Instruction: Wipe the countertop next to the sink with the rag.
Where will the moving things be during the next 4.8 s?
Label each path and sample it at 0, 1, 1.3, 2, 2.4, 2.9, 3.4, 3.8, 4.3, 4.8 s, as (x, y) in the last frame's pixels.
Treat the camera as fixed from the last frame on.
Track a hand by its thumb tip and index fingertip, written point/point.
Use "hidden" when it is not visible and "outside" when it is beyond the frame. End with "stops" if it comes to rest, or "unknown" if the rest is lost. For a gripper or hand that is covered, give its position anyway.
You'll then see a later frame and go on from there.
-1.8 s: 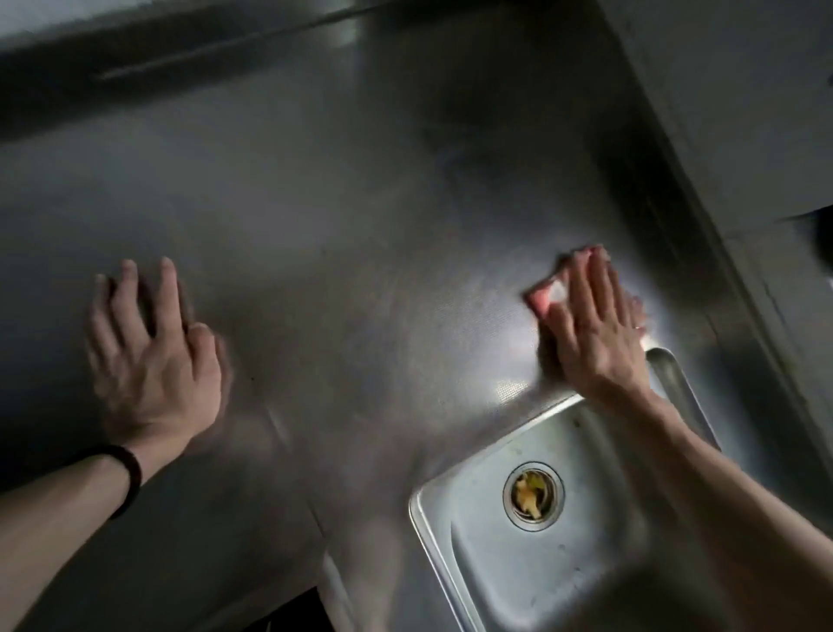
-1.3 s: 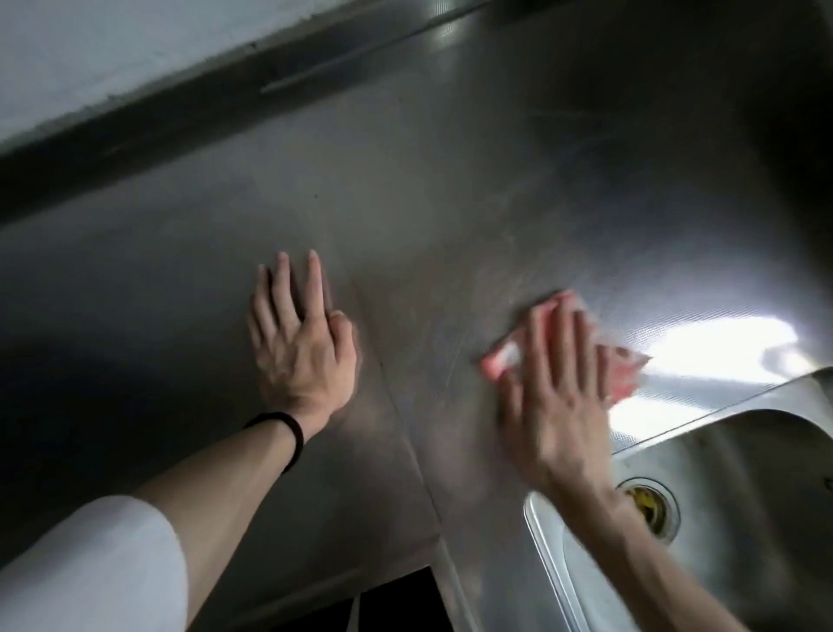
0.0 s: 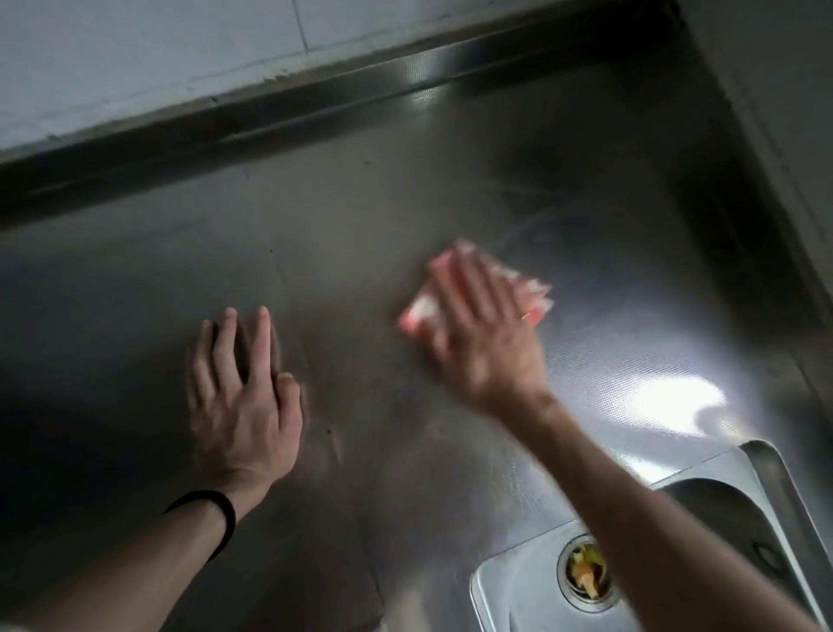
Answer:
pink and white rag: (471, 297) (461, 161) (278, 213) (466, 191) (488, 418) (536, 220) (545, 118) (648, 369) (593, 96) (721, 351)
left hand: (279, 376)/(250, 314) (281, 378)/(252, 316) (282, 380)/(252, 324) (279, 376)/(250, 317) (304, 343)/(275, 282) (358, 314)/(339, 253) (357, 316)/(335, 254) (358, 313)/(339, 251) stops
right hand: (434, 320)/(445, 265) (419, 160)/(439, 117) (229, 228)/(238, 170) (426, 199)/(462, 155) (452, 449)/(482, 387) (497, 235)/(525, 185) (506, 115)/(546, 81) (613, 372)/(659, 342) (566, 73)/(609, 60) (698, 354)/(744, 321)

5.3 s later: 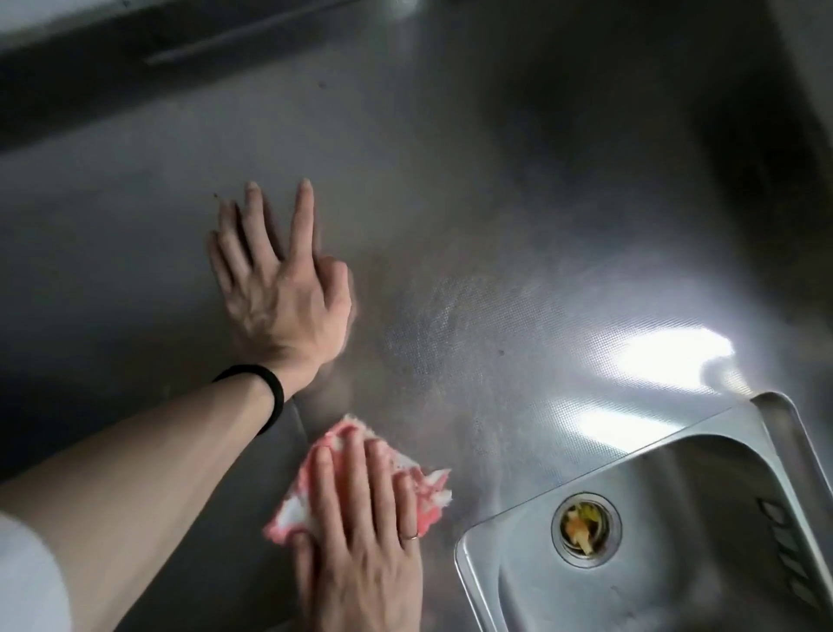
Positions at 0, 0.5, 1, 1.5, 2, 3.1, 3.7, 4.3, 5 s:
pink and white rag: (358, 486) (754, 278) (447, 481) outside (464, 569) outside outside outside outside
left hand: (321, 262)/(297, 188) (323, 261)/(297, 188) (320, 264)/(295, 193) (410, 532)/(472, 476) (411, 540)/(465, 502) outside/(527, 614) outside/(504, 612) stops
right hand: (301, 533)/(323, 453) (735, 281)/(787, 258) (409, 493)/(469, 450) outside (437, 561)/(494, 529) outside outside outside outside

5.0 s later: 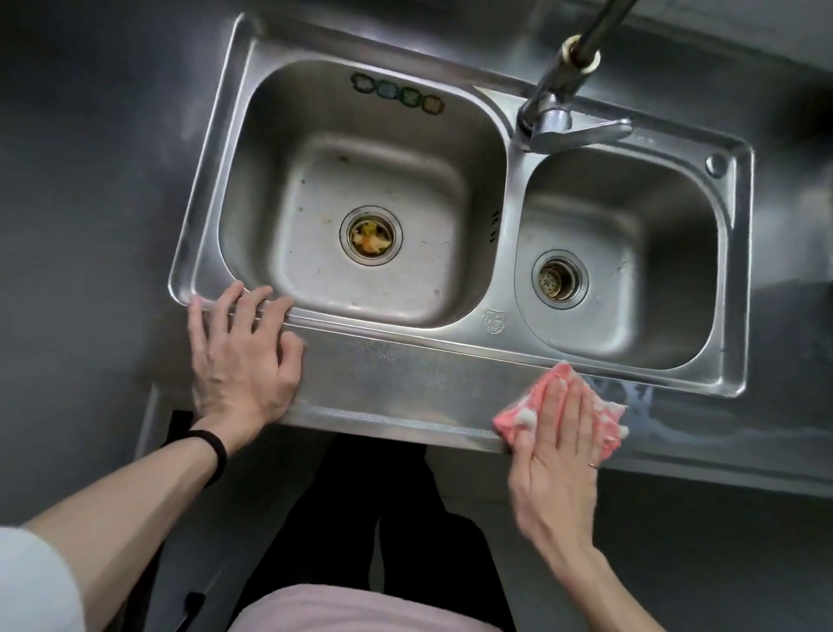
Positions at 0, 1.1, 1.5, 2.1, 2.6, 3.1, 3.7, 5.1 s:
pink and white rag: (561, 414) (654, 431) (595, 406) (648, 414) (766, 418) (716, 381) (632, 395) (778, 360)
left hand: (285, 332)/(283, 304) (524, 378)/(524, 339) (520, 378)/(521, 339) (527, 377)/(523, 337) (526, 375)/(524, 336) (520, 375)/(521, 335) (525, 377)/(520, 337) (719, 388)/(701, 354)
right hand: (533, 428)/(565, 384) (627, 443)/(653, 400) (566, 428)/(583, 374) (613, 430)/(643, 378) (740, 429)/(756, 384) (683, 384)/(683, 362) (611, 410)/(628, 361) (743, 384)/(756, 335)

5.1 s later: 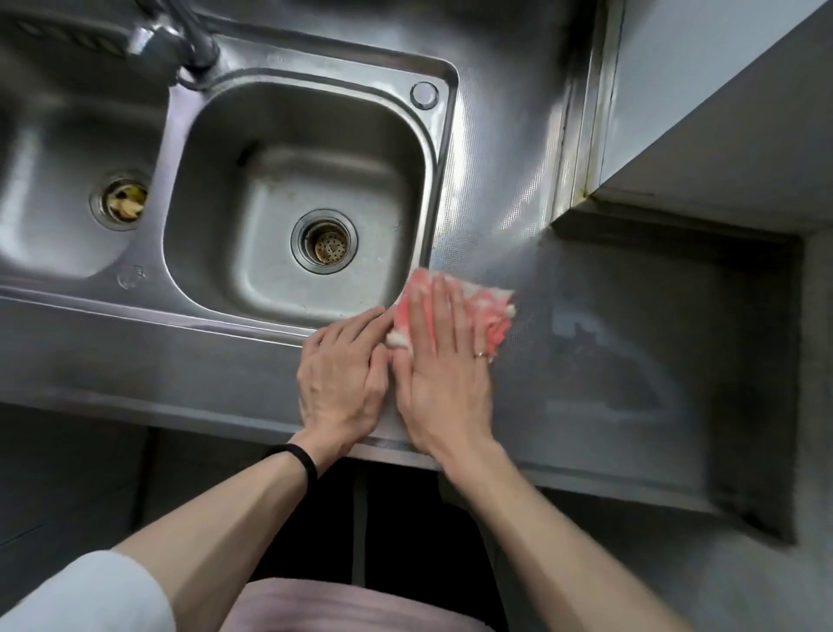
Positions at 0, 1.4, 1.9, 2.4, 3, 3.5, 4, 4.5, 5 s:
pink and white rag: (452, 315) (692, 331) (619, 412) (456, 409) (601, 386) (426, 364) (487, 137) (447, 58) (327, 22)
left hand: (379, 348)/(392, 313) (397, 355)/(398, 307) (395, 353)/(399, 306) (395, 354)/(399, 308) (382, 354)/(387, 304) (331, 335)/(334, 346) (336, 339)/(335, 346) stops
right hand: (405, 343)/(427, 286) (652, 333)/(699, 303) (592, 427)/(614, 377) (416, 439)/(436, 376) (558, 392)/(598, 347) (394, 390)/(404, 334) (459, 145)/(485, 98) (422, 73)/(436, 22) (310, 53)/outside

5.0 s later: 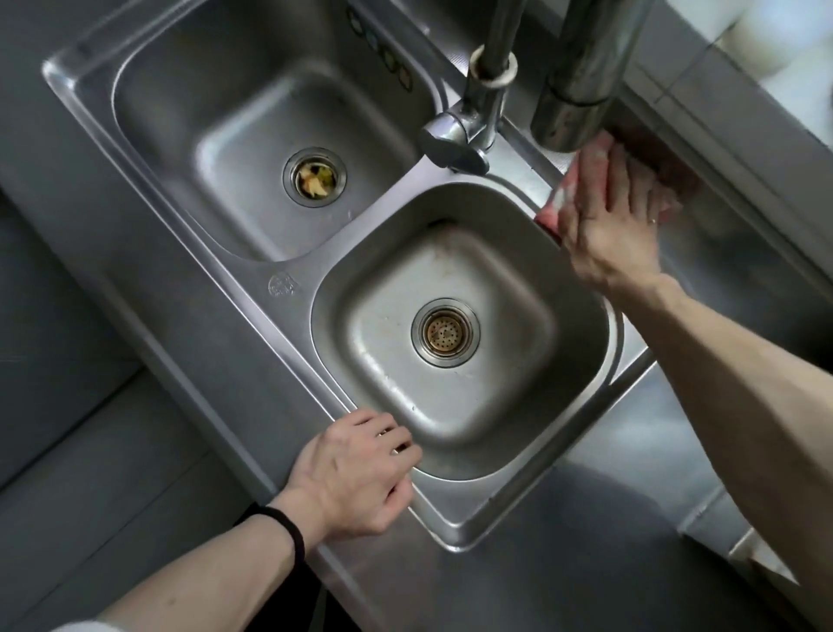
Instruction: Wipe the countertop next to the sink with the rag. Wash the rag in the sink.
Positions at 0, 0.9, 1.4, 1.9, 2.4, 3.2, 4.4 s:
pink and white rag: (604, 193) (471, 588) (319, 431) (275, 284) (401, 195) (374, 421) (351, 403)
left hand: (405, 480)/(398, 473) (397, 477)/(421, 442) (254, 279)/(268, 244) (233, 260)/(253, 254) (242, 265)/(260, 262) (237, 265)/(254, 265) (464, 163)/(461, 173)
right hand: (568, 207)/(601, 154) (438, 592)/(465, 532) (281, 444)/(320, 388) (254, 290)/(297, 250) (380, 193)/(441, 205) (364, 424)/(389, 397) (349, 408)/(353, 408)

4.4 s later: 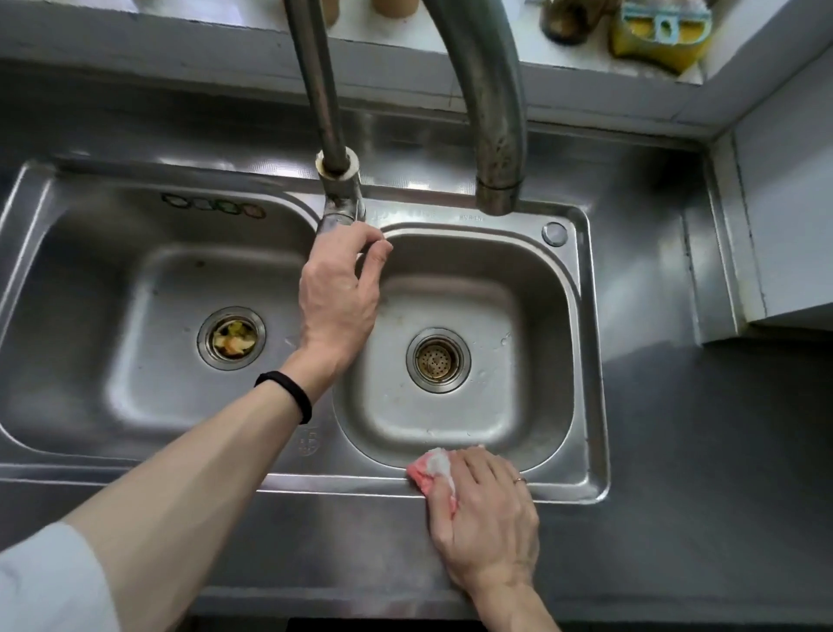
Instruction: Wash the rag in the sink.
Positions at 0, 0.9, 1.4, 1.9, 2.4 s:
pink and white rag: (440, 474) (450, 466) (457, 347) (438, 294) (459, 300)
left hand: (378, 239)/(378, 246) (334, 317)/(359, 296) (396, 343)/(425, 328) (436, 310)/(428, 259) (459, 288)/(464, 296)
right hand: (444, 479)/(443, 476) (442, 452)/(442, 427) (470, 313)/(460, 297) (445, 276)/(453, 253) (509, 313)/(500, 309)

